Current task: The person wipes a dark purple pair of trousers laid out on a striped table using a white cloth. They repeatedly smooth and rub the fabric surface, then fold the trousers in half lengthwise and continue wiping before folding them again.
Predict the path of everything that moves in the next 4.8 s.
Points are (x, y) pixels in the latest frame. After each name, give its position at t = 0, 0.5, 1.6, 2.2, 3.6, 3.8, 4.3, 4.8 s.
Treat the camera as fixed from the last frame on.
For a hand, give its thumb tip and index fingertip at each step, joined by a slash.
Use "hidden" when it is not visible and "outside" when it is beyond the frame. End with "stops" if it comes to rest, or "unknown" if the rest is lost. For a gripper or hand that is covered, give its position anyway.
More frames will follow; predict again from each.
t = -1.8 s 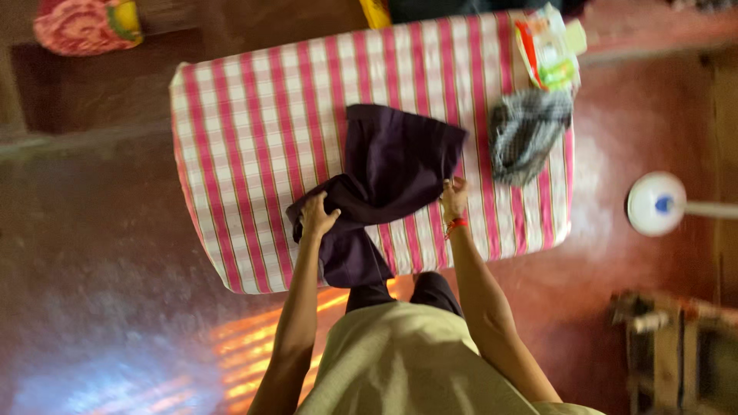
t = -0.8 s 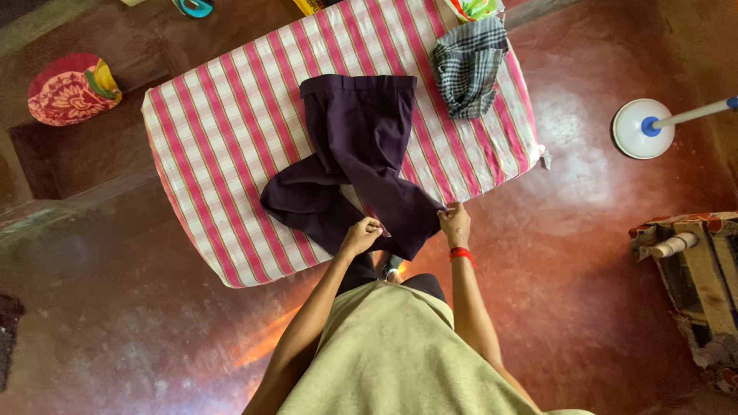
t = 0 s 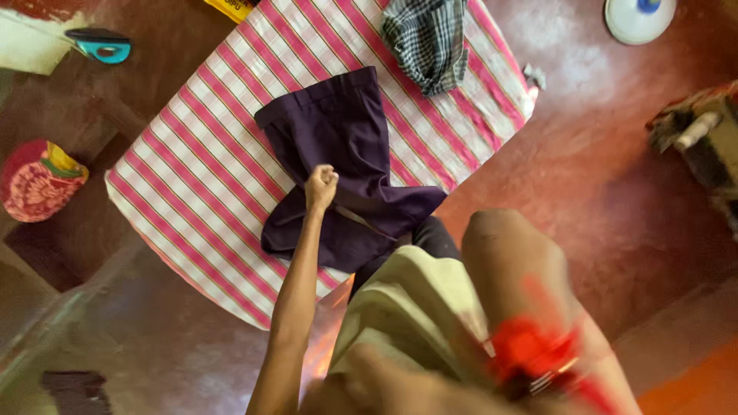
dark purple trousers: (344, 173) (353, 151) (346, 147) (358, 134) (249, 160) (254, 193) (273, 193) (240, 162)
left hand: (335, 171)/(329, 163) (337, 146)/(311, 149) (322, 124)/(302, 115) (328, 86)/(316, 70) (62, 202)/(74, 219) (91, 239)/(108, 256) (156, 248)/(160, 253) (151, 255)/(151, 262)
right hand: (424, 195)/(431, 177) (379, 123)/(399, 113) (388, 151)/(400, 148) (393, 160)/(381, 138) (422, 168)/(405, 154) (419, 172)/(412, 161) (415, 139)/(410, 121) (325, 71)/(299, 33)

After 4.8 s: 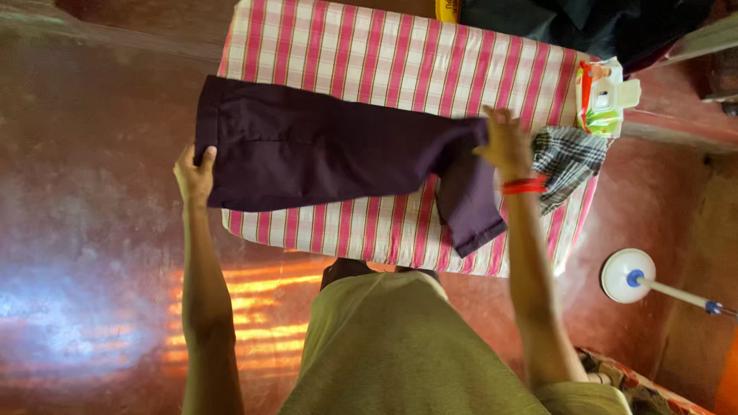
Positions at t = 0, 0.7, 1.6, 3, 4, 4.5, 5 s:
dark purple trousers: (352, 150) (353, 147) (326, 134) (339, 130) (339, 144) stops
grey checked cloth: (565, 164) (565, 164) (565, 164) (571, 166) (530, 209) stops
left hand: (216, 146)/(208, 149) (364, 198)/(362, 180) (403, 203)/(400, 196) (416, 131)/(420, 127) (570, 111)/(575, 93) (578, 87)/(580, 83) (561, 90)/(564, 82)
right hand: (472, 152)/(483, 114) (484, 230)/(510, 239) (471, 201)/(481, 199) (604, 200)/(600, 199) (596, 83)/(602, 67) (591, 101)/(592, 92) (589, 99)/(593, 92)

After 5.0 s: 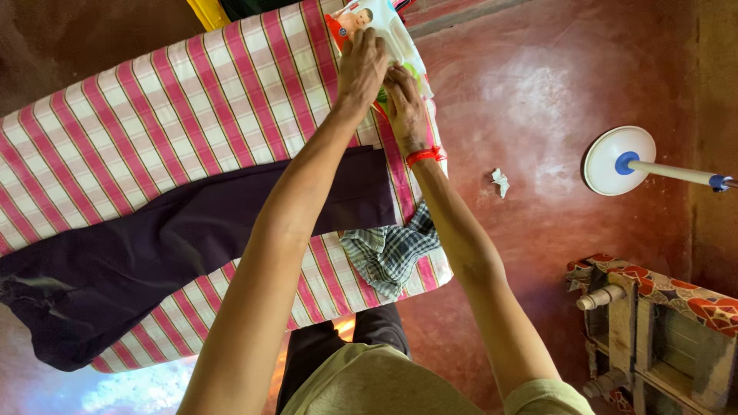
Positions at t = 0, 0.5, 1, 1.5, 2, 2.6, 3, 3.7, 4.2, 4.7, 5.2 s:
dark purple trousers: (190, 231) (190, 231) (190, 231) (190, 231) (190, 231) (190, 231) (190, 231) (190, 231) (190, 231) (194, 245) (191, 250)
white wipe: hidden hidden (361, 177) (362, 306) (267, 389) (310, 332) (299, 298) (249, 268) (298, 277) (347, 241) (348, 225)
left hand: (371, 54)/(369, 40) (366, 61)/(368, 54) (311, 195)/(322, 194) (344, 317)/(342, 311) (262, 389)/(266, 385) (247, 384)/(244, 368) (222, 348)/(222, 339) (55, 347)/(68, 348) (44, 372)/(27, 396) (27, 356)/(9, 359) (17, 364)/outside
right hand: (386, 90)/(383, 81) (387, 82)/(385, 73) (383, 152)/(382, 127) (363, 304)/(368, 279) (274, 411)/(272, 388) (308, 322)/(309, 314) (286, 288)/(291, 280) (237, 265)/(251, 258) (282, 261)/(298, 251) (336, 234)/(352, 225) (326, 214)/(358, 203)

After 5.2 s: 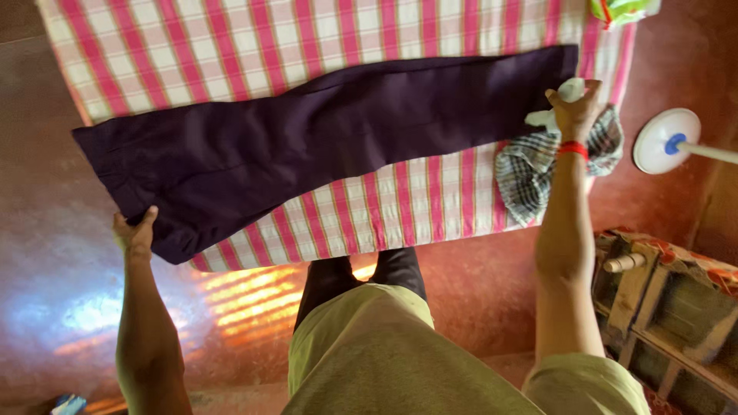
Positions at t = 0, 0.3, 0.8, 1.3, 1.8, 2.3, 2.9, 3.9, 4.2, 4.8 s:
dark purple trousers: (329, 129) (333, 125) (340, 119) (341, 115) (320, 105) stops
white wipe: (560, 99) (560, 105) (586, 92) (602, 87) (464, 137) (235, 163) (201, 141) (131, 146) (96, 114) (101, 98)
left hand: (156, 198)/(131, 197) (146, 196)/(115, 190) (137, 177)/(105, 173) (121, 177)/(94, 173) (205, 186)/(177, 167) (199, 159)/(172, 136) (186, 153)/(158, 130) (155, 163)/(108, 147) (156, 167)/(106, 144) (155, 178)/(110, 148)
right hand: (541, 85)/(583, 75) (546, 90)/(590, 74) (570, 76)/(609, 57) (595, 71)/(615, 57) (474, 131)/(482, 119) (237, 169)/(234, 151) (211, 158)/(202, 128) (154, 164)/(113, 146) (112, 135)/(81, 117) unknown

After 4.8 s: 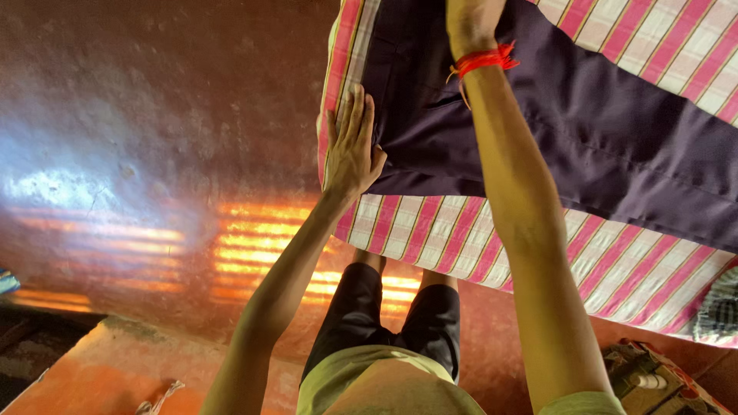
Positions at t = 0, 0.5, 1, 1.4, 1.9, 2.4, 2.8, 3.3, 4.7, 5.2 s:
white wipe: (407, 36) (422, 23) (456, 73) (483, 158) (491, 167) (543, 147) (508, 112) (512, 87) (526, 194) (600, 187)
left hand: (376, 146)/(365, 94) (367, 139)/(353, 103) (371, 149)/(359, 116) (400, 187)/(373, 149) (388, 209)/(387, 166) (468, 138)/(468, 101) (452, 143)/(471, 100) (459, 148)/(445, 88) (501, 170)/(525, 146) (539, 162)/(565, 134)

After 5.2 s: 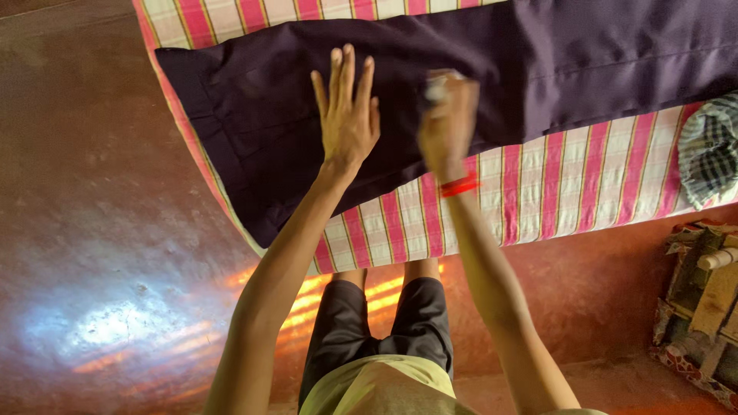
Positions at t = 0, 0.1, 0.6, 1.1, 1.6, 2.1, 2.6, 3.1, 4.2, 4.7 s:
white wipe: (438, 86) (403, 82) (511, 40) (551, 17) (521, 44) (423, 107) (411, 111) (579, 25) (644, 61) (553, 65)
left hand: (374, 95)/(368, 58) (372, 92)/(364, 52) (388, 93)/(367, 45) (394, 91)/(362, 43) (375, 82)/(350, 36) (407, 154)/(392, 101) (411, 160)/(372, 107) (401, 151)/(379, 113) (451, 89)/(433, 46) (448, 88)/(431, 47)
right hand: (438, 104)/(435, 75) (385, 107)/(373, 82) (499, 37)/(511, 37) (536, 25)/(542, 11) (520, 65)/(524, 42) (426, 146)/(421, 138) (398, 158)/(402, 123) (531, 52)/(568, 24) (563, 92)/(619, 65) (509, 114)/(538, 82)

